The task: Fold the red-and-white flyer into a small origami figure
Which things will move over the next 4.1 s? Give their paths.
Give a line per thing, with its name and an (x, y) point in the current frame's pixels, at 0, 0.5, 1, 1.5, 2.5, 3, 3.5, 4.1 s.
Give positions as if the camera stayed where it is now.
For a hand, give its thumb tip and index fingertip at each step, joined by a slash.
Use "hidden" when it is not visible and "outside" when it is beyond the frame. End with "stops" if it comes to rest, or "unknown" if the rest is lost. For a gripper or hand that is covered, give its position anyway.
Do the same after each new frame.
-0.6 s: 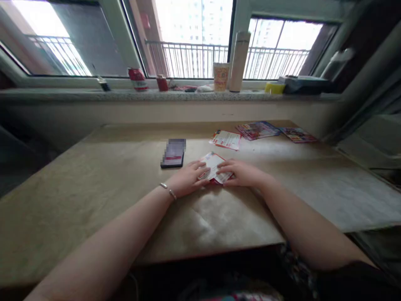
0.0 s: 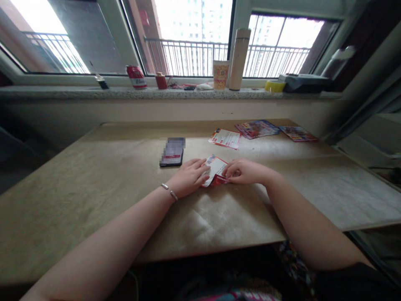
left hand: (208, 176)/(210, 167) (209, 175)/(209, 160) (210, 177)/(211, 163) (206, 177)/(206, 160) (209, 177)/(212, 171) (207, 176)/(209, 180) (206, 175)/(210, 167) (209, 173)/(213, 164)
right hand: (228, 182)/(227, 185) (226, 170)/(228, 173) (225, 167)/(227, 170) (227, 165)/(226, 167) (228, 171)/(226, 171) (228, 172)/(229, 176) (224, 172)/(229, 177) (223, 169)/(224, 169)

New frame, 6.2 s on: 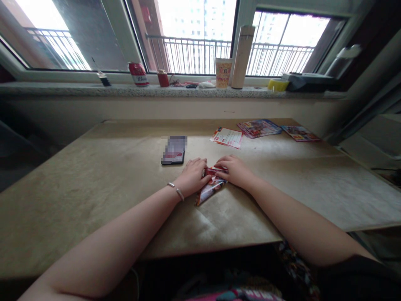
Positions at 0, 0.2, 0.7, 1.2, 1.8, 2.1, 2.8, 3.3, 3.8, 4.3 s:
red-and-white printed flyer: (211, 182) (211, 182) (209, 178) (208, 176) (210, 174) (210, 174) (210, 179) (216, 175) (217, 167) (217, 166)
left hand: (211, 177)/(208, 171) (211, 177)/(210, 171) (209, 166)/(208, 161) (210, 163)/(205, 162) (207, 163)/(208, 161) (209, 164)/(209, 162) (210, 167)/(209, 166) (210, 174)/(211, 176) (214, 181)/(217, 169) (212, 181)/(219, 171)
right hand: (215, 173)/(215, 170) (217, 173)/(217, 168) (217, 170)/(215, 167) (214, 168)/(211, 164) (216, 166)/(212, 162) (215, 166)/(212, 163) (212, 164)/(212, 166) (212, 164)/(214, 165) (214, 156)/(215, 158) (215, 154)/(216, 155)

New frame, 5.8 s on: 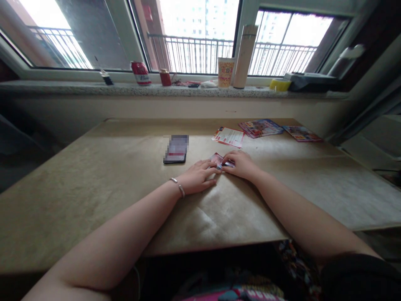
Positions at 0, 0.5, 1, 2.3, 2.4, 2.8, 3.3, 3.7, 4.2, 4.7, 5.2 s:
left hand: (216, 182)/(221, 174) (215, 182)/(221, 174) (215, 182)/(220, 174) (216, 182)/(221, 173) (215, 181)/(221, 174) (216, 181)/(221, 172) (216, 176)/(220, 171) (209, 171)/(205, 174) (197, 173)/(199, 174) (202, 170)/(203, 170) (201, 167)/(200, 170)
right hand: (222, 169)/(223, 164) (223, 171)/(222, 161) (229, 172)/(232, 158) (245, 158)/(243, 153) (240, 157)/(237, 156) (227, 171)/(221, 172) (229, 167)/(222, 170) (229, 168)/(222, 171) (229, 168)/(222, 171) (234, 167)/(227, 169) (234, 166)/(228, 169)

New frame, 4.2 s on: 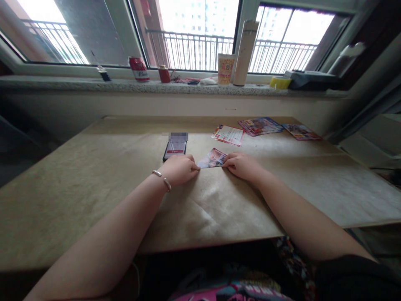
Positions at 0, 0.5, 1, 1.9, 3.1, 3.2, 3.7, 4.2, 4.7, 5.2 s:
left hand: (197, 171)/(198, 172) (202, 167)/(203, 167) (200, 165)/(200, 167) (213, 171)/(214, 168) (212, 166)/(209, 168) (212, 166)/(209, 168) (211, 166)/(207, 167) (210, 165)/(207, 166) (206, 163)/(204, 165) (211, 165)/(209, 166)
right hand: (228, 166)/(222, 169) (233, 165)/(226, 167) (234, 164)/(228, 167) (224, 169)/(221, 168) (223, 167)/(221, 167) (224, 167)/(222, 167) (228, 166)/(226, 167) (234, 163)/(232, 164) (242, 160)/(239, 160) (221, 166)/(221, 167)

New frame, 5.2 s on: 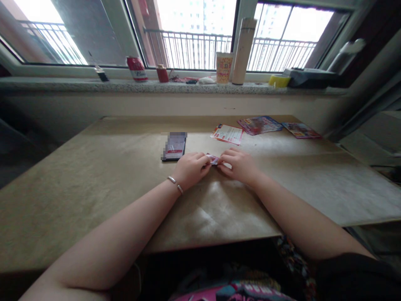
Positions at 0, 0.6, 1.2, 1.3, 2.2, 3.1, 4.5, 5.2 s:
red-and-white printed flyer: (214, 161) (215, 161) (221, 160) (221, 160) (224, 160) (214, 169) (213, 163) (214, 160)
right hand: (220, 166)/(219, 166) (221, 167)/(220, 168) (233, 164)/(232, 165) (235, 164)/(233, 165) (237, 164)/(235, 164) (226, 168)/(226, 170) (217, 179)/(216, 164) (225, 166)/(224, 164)

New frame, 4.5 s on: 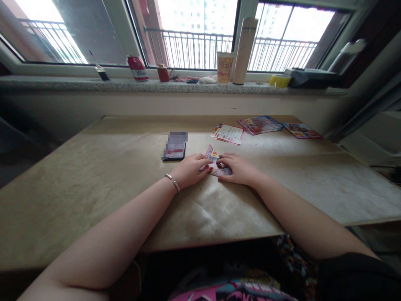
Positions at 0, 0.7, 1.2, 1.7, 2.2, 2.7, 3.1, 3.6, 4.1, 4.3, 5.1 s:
red-and-white printed flyer: (214, 162) (215, 160) (215, 158) (211, 157) (214, 153) (216, 152) (216, 159) (215, 164) (216, 165) (216, 166) (215, 159)
left hand: (211, 169)/(214, 164) (205, 163)/(207, 163) (210, 175)/(216, 166) (210, 176)/(215, 166) (210, 177)/(213, 169) (210, 176)/(214, 169) (210, 173)/(213, 162) (213, 175)/(215, 163) (210, 177)/(210, 164) (210, 182)/(212, 163) (208, 171)/(213, 167)
right hand: (218, 179)/(216, 163) (226, 165)/(225, 164) (228, 163)/(225, 162) (226, 165)/(224, 162) (225, 165)/(220, 159) (226, 168)/(218, 163) (227, 166)/(221, 162) (223, 170)/(216, 166) (226, 171)/(220, 161) (228, 174)/(220, 165) (228, 173)/(222, 172)

